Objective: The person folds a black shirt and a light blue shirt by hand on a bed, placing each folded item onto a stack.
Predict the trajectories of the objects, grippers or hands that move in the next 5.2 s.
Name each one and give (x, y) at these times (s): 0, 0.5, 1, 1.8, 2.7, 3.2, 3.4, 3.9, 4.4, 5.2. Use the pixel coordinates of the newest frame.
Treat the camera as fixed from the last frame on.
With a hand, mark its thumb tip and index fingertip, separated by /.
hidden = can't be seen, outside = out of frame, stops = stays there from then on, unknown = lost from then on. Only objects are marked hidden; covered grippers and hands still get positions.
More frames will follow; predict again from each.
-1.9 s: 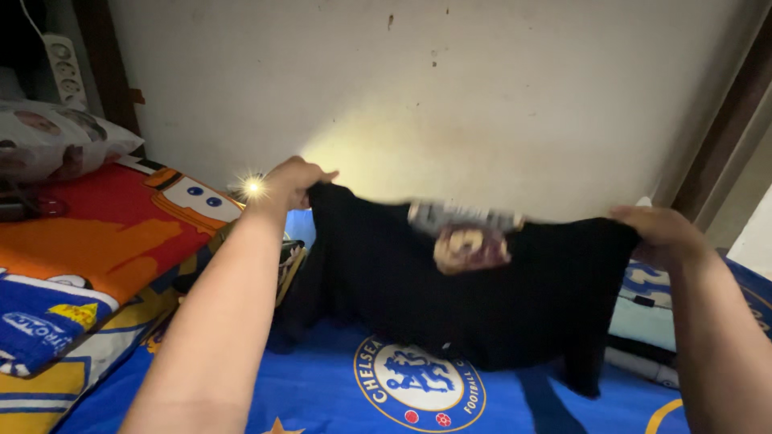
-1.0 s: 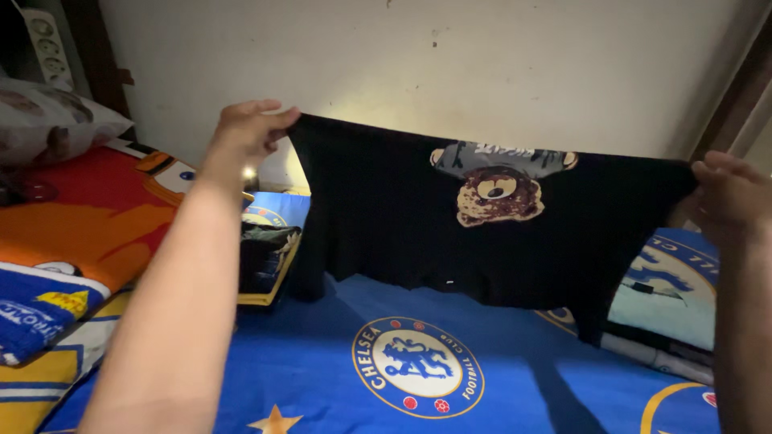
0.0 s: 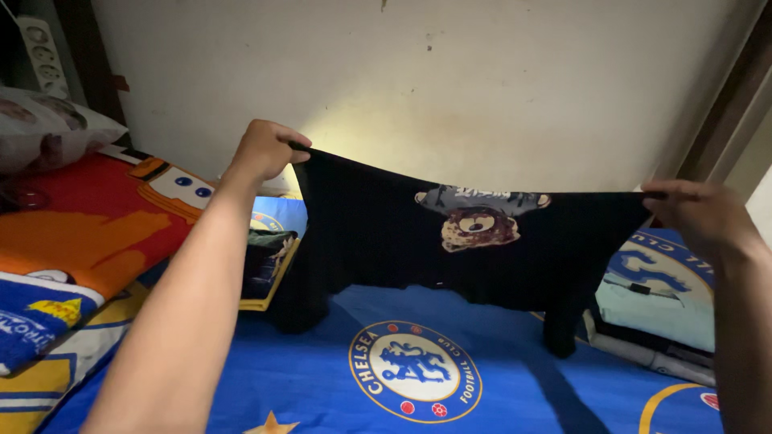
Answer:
black T-shirt with teddy bear print: (458, 247) (450, 272) (455, 194) (440, 288) (454, 324) (449, 323) (448, 328) (446, 331) (448, 330) (447, 317)
left hand: (303, 157)/(308, 140) (320, 163)/(323, 158) (324, 151)/(324, 144) (307, 315)/(307, 305) (369, 319)/(352, 298) (362, 264)/(353, 262) (358, 262)/(345, 254) (355, 259)/(343, 254) (341, 244)/(342, 237) (364, 290)/(347, 273)
right hand: (665, 199)/(656, 195) (604, 204)/(605, 204) (605, 182)/(607, 176) (583, 352)/(577, 343) (557, 333)/(558, 316) (547, 293)/(550, 287) (544, 282)/(551, 274) (548, 276)/(553, 272) (547, 267)/(550, 264) (551, 326)/(557, 317)

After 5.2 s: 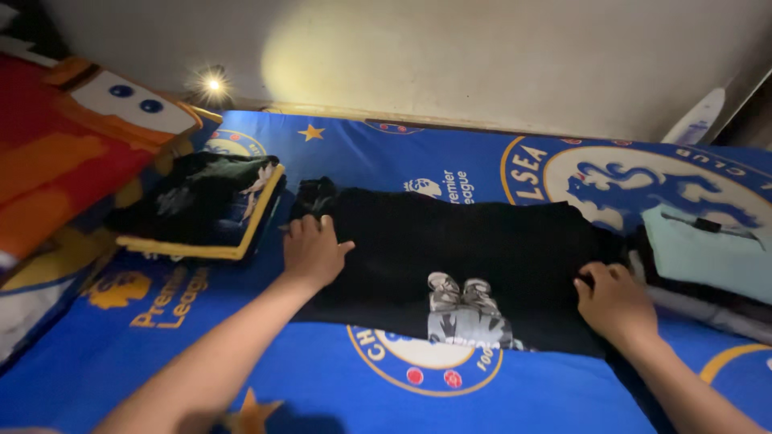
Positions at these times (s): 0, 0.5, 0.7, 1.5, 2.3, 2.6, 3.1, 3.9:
left hand: (350, 243)/(327, 222) (290, 315)/(274, 293) (280, 310)/(271, 310) (286, 313)/(281, 289) (439, 321)/(420, 271) (419, 317)/(391, 247) (374, 277)/(341, 245) (315, 304)/(295, 258)
right hand: (580, 282)/(587, 269) (632, 346)/(637, 336) (641, 339)/(644, 331) (636, 348)/(634, 332) (512, 316)/(513, 286) (498, 305)/(509, 274) (333, 223)/(348, 196) (275, 218)/(320, 172)

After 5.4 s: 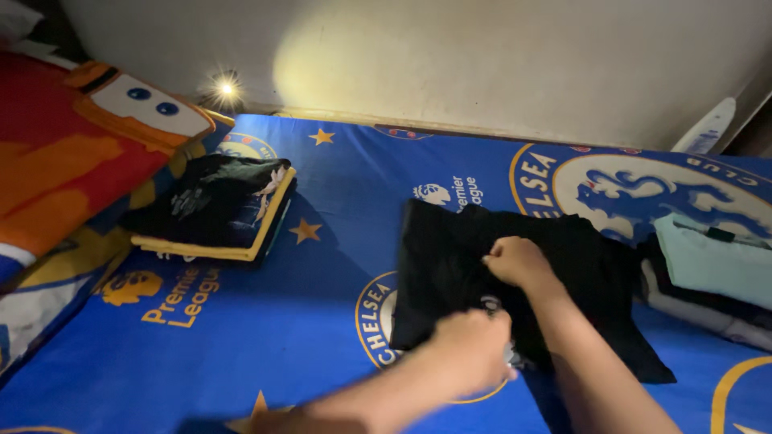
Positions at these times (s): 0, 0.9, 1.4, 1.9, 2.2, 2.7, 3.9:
left hand: (503, 360)/(488, 328) (447, 264)/(426, 234) (446, 262)/(425, 232) (446, 258)/(428, 230) (451, 255)/(435, 223) (415, 245)/(425, 218) (639, 376)/(628, 352)
right hand: (484, 260)/(494, 249) (560, 295)/(581, 302) (497, 264)/(509, 245) (542, 222)/(556, 226) (526, 216)/(538, 205) (422, 310)/(416, 294) (574, 253)/(598, 246)

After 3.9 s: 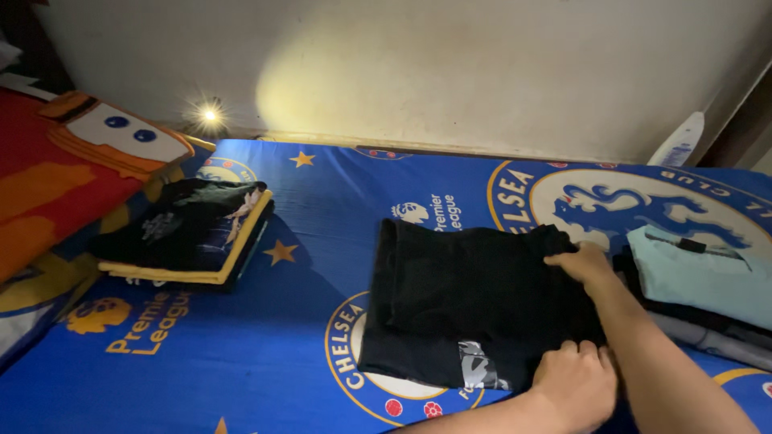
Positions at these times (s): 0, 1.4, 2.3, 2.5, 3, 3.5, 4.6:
black T-shirt with teddy bear print: (495, 307) (438, 308) (435, 299) (431, 292) (425, 301) (443, 301) (438, 315)
left hand: (603, 384)/(593, 361) (431, 364)/(412, 346) (433, 365)/(414, 319) (430, 361)/(413, 318) (423, 360)/(397, 322) (444, 393)/(435, 324) (429, 402)/(426, 361)
right hand: (546, 265)/(570, 258) (467, 351)/(467, 309) (392, 268)/(424, 228) (410, 246)/(417, 235) (398, 230)/(414, 222) (468, 248)/(475, 228) outside/(469, 373)

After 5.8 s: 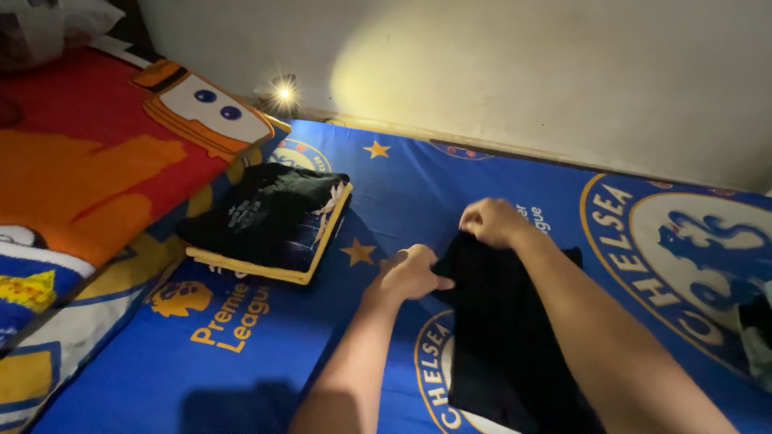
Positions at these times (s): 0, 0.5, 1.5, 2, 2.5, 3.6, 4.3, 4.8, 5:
black T-shirt with teddy bear print: (519, 332) (501, 318) (504, 321) (511, 324) (520, 338) (528, 343) (517, 328) (514, 316) (514, 322)
left hand: (450, 285)/(430, 262) (425, 284)/(410, 286) (427, 291)/(401, 270) (421, 269)/(416, 258) (485, 351)/(487, 314) (454, 357)/(516, 342) (469, 303)/(458, 318) (467, 271)/(452, 283) (468, 269)/(455, 276)
right hand: (465, 230)/(462, 226) (431, 203)/(427, 204) (415, 224)/(414, 224) (452, 211)/(439, 210) (589, 376)/(575, 337) (568, 426)/(536, 349) (579, 335)/(569, 352) (582, 292)/(582, 303) (585, 292)/(593, 295)

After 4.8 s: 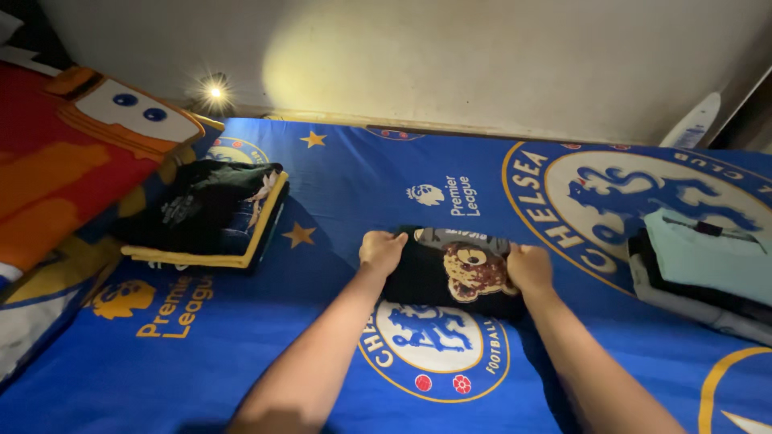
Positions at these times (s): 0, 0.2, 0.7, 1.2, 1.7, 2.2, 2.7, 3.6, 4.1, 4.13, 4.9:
black T-shirt with teddy bear print: (455, 271) (455, 276) (455, 273) (455, 273) (455, 256) (455, 252) (444, 247) (480, 284) (462, 278) stops
left hand: (407, 235)/(395, 249) (407, 233)/(398, 242) (432, 241)/(422, 217) (387, 217)/(376, 236) (412, 216)/(386, 198) (370, 260)/(378, 256) (411, 225)/(396, 232) (452, 250)/(433, 256) (403, 265)/(366, 268) (404, 266)/(378, 274) (421, 256)/(400, 266)
right hand: (509, 240)/(511, 250) (512, 240)/(520, 242) (476, 249)/(486, 229) (535, 244)/(541, 263) (507, 227)/(510, 233) (556, 280)/(544, 273) (493, 240)/(505, 235) (504, 274)/(519, 275) (525, 272)/(535, 298) (524, 274)/(533, 299) (517, 272)/(528, 300)

